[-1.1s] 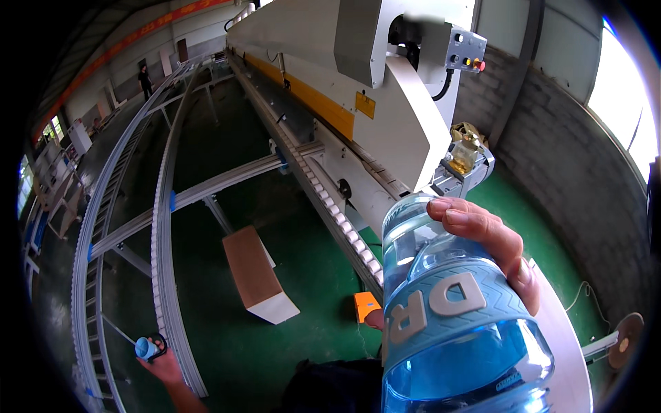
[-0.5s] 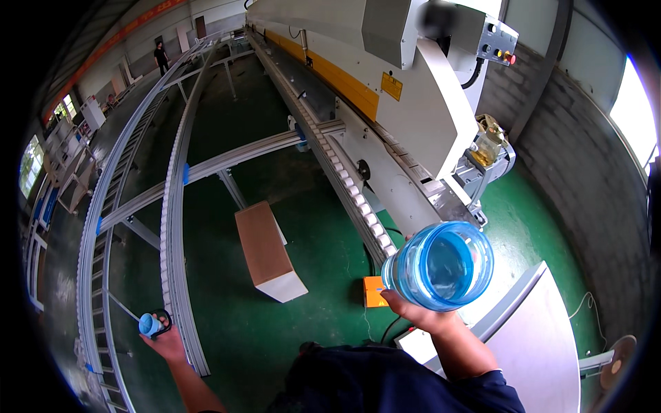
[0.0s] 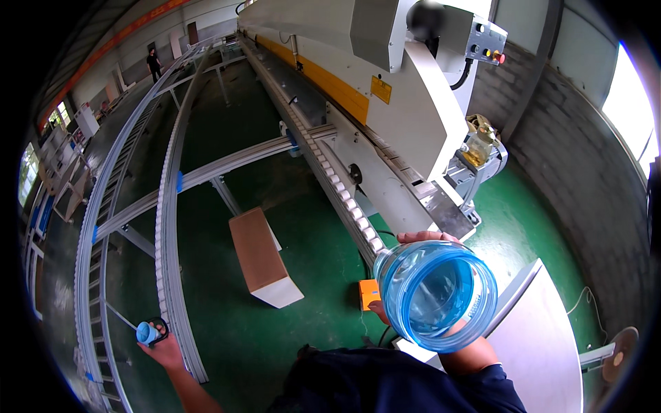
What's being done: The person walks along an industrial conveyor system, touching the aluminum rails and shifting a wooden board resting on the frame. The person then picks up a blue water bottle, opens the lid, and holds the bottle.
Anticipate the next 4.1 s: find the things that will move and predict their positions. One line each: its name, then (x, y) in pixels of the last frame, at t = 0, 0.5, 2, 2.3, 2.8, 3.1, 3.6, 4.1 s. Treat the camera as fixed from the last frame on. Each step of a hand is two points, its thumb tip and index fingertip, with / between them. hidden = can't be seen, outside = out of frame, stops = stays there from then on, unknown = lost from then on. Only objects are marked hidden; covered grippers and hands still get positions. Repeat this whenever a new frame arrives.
blue water bottle: (434, 293) (472, 323) (539, 310) (546, 313) (547, 306) (535, 316) (481, 288) (463, 277)
right hand: (396, 281)/(434, 234) (432, 286)/(489, 242) (530, 295)/(586, 253) (538, 299)/(593, 260) (531, 292)/(587, 250) (525, 295)/(573, 259) (441, 285)/(468, 232) (410, 301)/(445, 246)

